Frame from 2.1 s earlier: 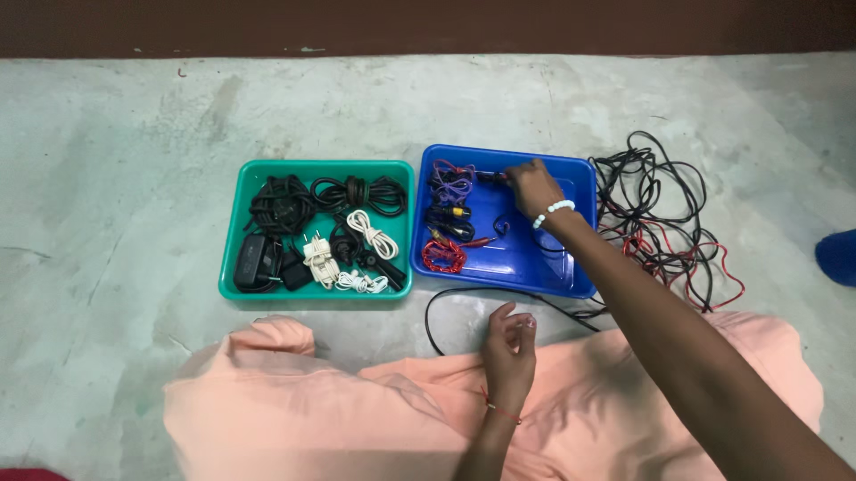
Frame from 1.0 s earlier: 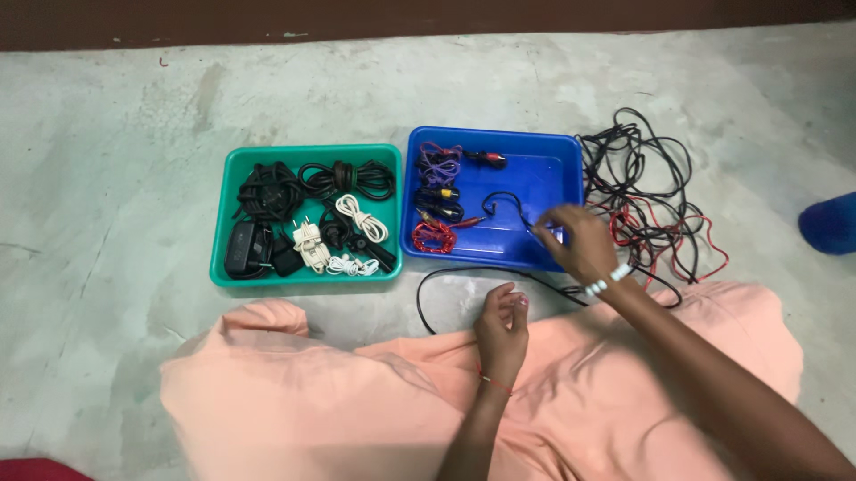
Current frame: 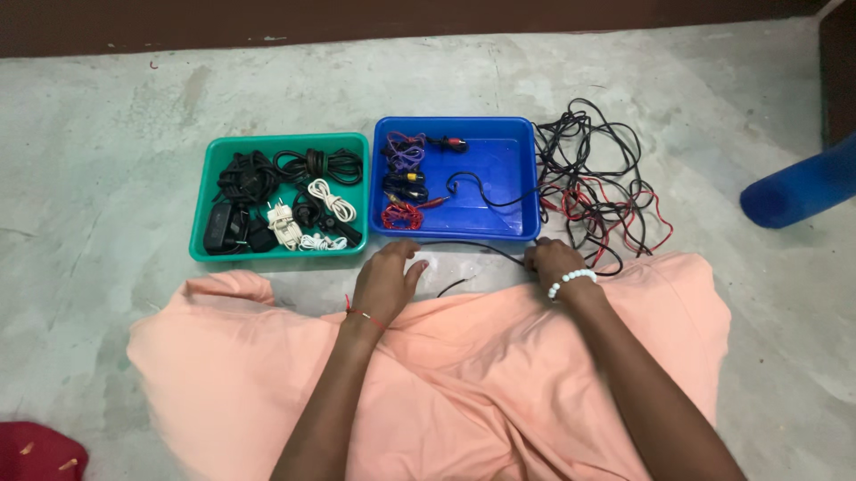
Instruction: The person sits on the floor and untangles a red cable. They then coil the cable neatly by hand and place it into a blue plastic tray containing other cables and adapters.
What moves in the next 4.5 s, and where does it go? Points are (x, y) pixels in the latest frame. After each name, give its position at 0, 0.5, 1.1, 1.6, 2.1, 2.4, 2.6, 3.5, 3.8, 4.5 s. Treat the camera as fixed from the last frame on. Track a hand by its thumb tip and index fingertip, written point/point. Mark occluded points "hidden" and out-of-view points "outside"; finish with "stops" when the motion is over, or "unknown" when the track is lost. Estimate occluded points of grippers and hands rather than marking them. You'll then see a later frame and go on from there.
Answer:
long red cable: (602, 214) (602, 214) (625, 196) (645, 195) (648, 204) (647, 205) (646, 203) (788, 126) (713, 171) (607, 247)
tangle of black cables: (588, 180) (588, 180) (604, 164) (612, 165) (614, 168) (614, 169) (613, 169) (710, 145) (677, 172) (607, 176)
left hand: (423, 265)/(414, 251) (430, 300)/(420, 282) (435, 300)/(425, 284) (437, 312)/(421, 286) (434, 309)/(420, 290) (435, 310)/(421, 291) (434, 310)/(421, 291) (438, 313)/(424, 291) (439, 313)/(426, 292) (451, 270)/(443, 254)
right hand: (539, 262)/(529, 264) (543, 271)/(537, 264) (565, 209)/(576, 213) (590, 211)/(600, 203) (586, 228)/(590, 207) (591, 227)/(590, 195) (593, 224)/(592, 205) (781, 130)/(793, 120) (763, 149)/(777, 136) (511, 282)/(505, 276)

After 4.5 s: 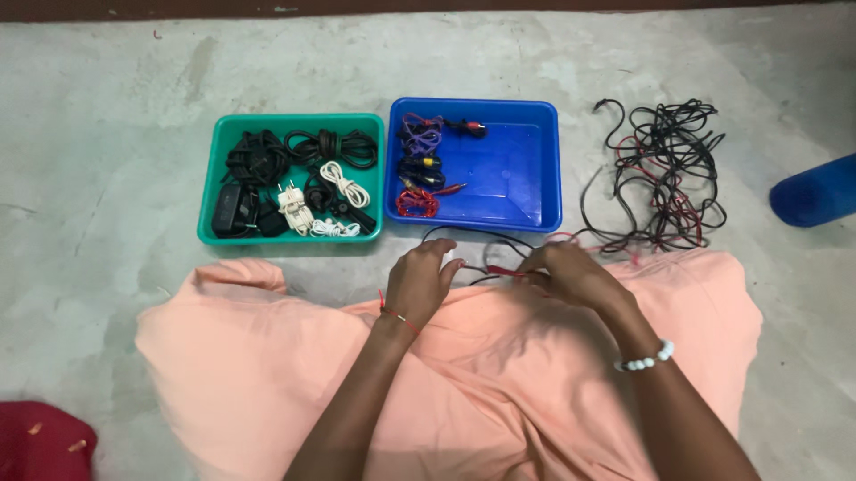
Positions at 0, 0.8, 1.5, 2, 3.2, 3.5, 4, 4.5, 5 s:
long red cable: (622, 240) (509, 233) (515, 274) (473, 223) (475, 277) (476, 266) (400, 234) (469, 279) (470, 280)
left hand: (461, 262)/(453, 245) (252, 217)/(269, 213) (525, 300)/(519, 291) (253, 228)/(285, 248) (458, 245)/(456, 239) (475, 255)/(473, 242) (352, 201)/(351, 215) (455, 252)/(448, 260) (475, 274)/(463, 264)
right hand: (521, 275)/(515, 268) (566, 245)/(557, 245) (533, 275)/(523, 274) (645, 233)/(651, 224) (482, 276)/(478, 268) (478, 278)/(484, 275) (511, 302)/(509, 298) (519, 258)/(505, 229) (482, 265)/(475, 258)

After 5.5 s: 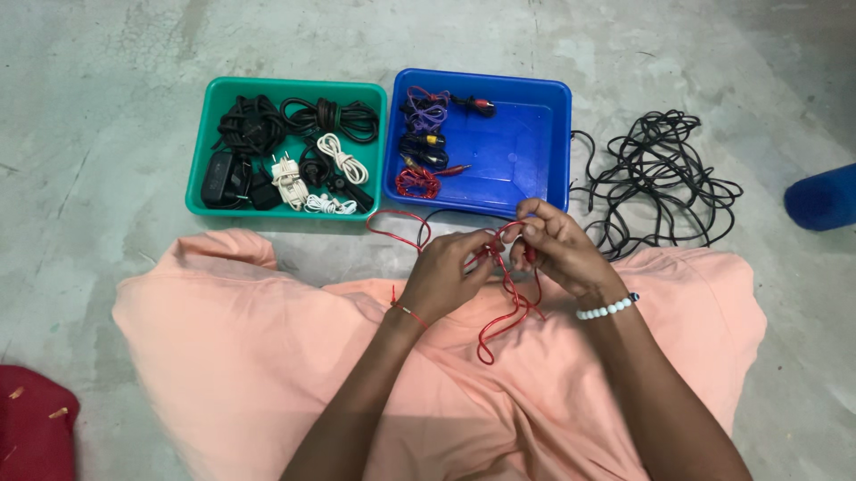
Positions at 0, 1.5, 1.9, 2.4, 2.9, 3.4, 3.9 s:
long red cable: (502, 274) (469, 276) (462, 280) (452, 285) (442, 279) (438, 261) (449, 246)
left hand: (490, 259)/(489, 246) (388, 275)/(388, 264) (433, 246)/(416, 249) (522, 289)/(531, 304) (482, 285)/(489, 270) (435, 244)/(444, 243) (492, 286)/(493, 295)
right hand: (525, 226)/(515, 216) (714, 170)/(704, 168) (552, 216)/(551, 228) (492, 254)/(487, 251) (511, 231)/(509, 232) (516, 288)/(514, 297) (531, 212)/(519, 189)

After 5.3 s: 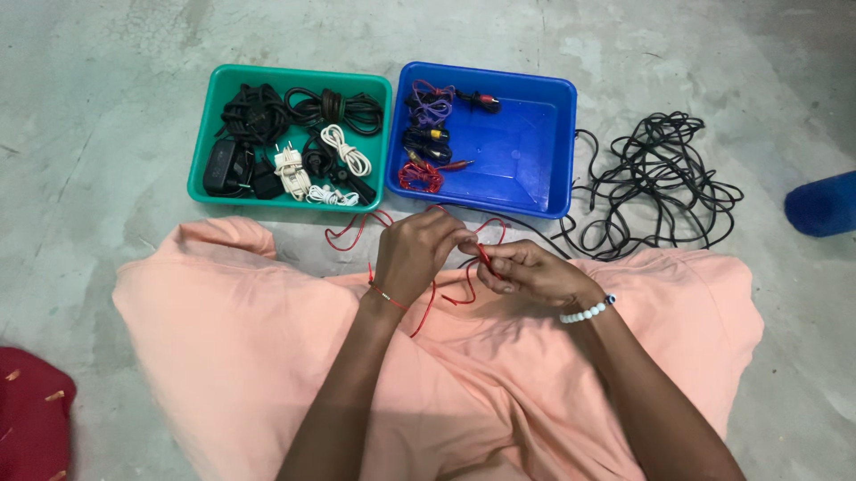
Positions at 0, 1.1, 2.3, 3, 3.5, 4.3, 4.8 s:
long red cable: (455, 254) (468, 233) (470, 251) (480, 249) (490, 233) (469, 255) (465, 265)
left hand: (463, 232)/(463, 234) (512, 267)/(507, 272) (471, 241)/(470, 237) (490, 234)/(500, 239) (506, 269)/(505, 274) (478, 261)/(461, 255) (474, 254)/(465, 251)
right hand: (491, 262)/(463, 257) (544, 204)/(522, 180) (502, 275)/(470, 256) (533, 234)/(496, 216) (516, 218)/(502, 193) (485, 257)/(465, 242) (493, 282)/(479, 290)

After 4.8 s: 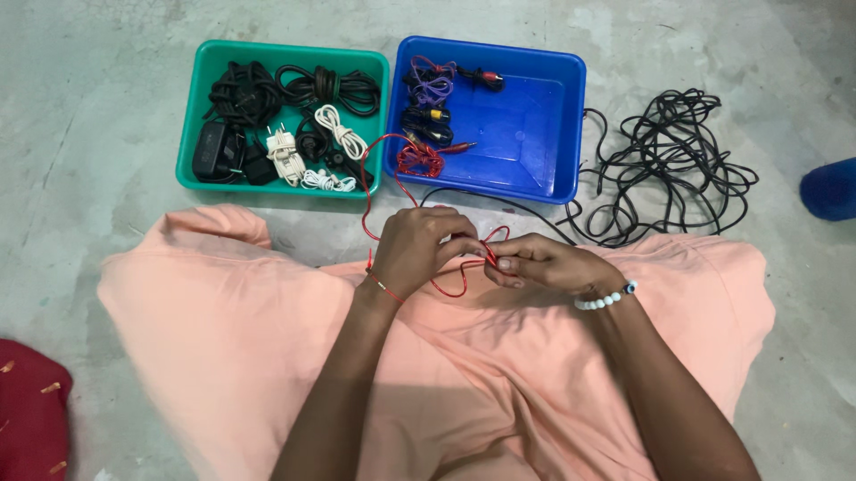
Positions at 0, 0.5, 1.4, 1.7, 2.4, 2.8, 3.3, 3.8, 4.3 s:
long red cable: (468, 251) (494, 238) (512, 225) (498, 222) (488, 237) (489, 234) (515, 221) (536, 206) (522, 206)
left hand: (478, 241)/(468, 237) (474, 216)/(480, 215) (512, 262)/(500, 262) (503, 261)/(491, 251) (470, 230)/(461, 225) (466, 217)/(459, 214) (483, 211)/(489, 213) (514, 247)/(512, 238) (511, 261)/(503, 259)
right hand: (497, 269)/(482, 277) (515, 249)/(477, 232) (523, 196)/(511, 173) (498, 220)/(487, 208) (490, 245)/(462, 241) (492, 244)/(472, 254) (545, 211)/(508, 190) (559, 185)/(537, 164) (517, 206)/(515, 173)

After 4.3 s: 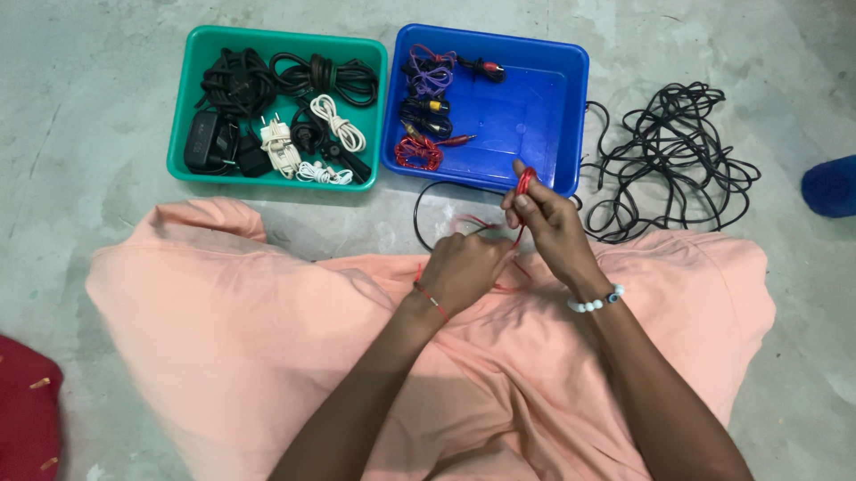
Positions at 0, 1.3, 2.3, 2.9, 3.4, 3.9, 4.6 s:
long red cable: (522, 198) (652, 148) (545, 183) (502, 236) (503, 237) (488, 221) (481, 217)
left hand: (510, 254)/(502, 253) (484, 220)/(486, 223) (418, 284)/(416, 191) (496, 237)/(514, 205) (492, 226)/(506, 205) (466, 205)/(471, 197) (462, 209)/(472, 204)
right hand: (516, 198)/(515, 164) (695, 143)/(687, 117) (566, 186)/(554, 189) (516, 228)/(495, 238) (513, 218)/(502, 222) (486, 247)/(483, 197) (490, 219)/(485, 203)

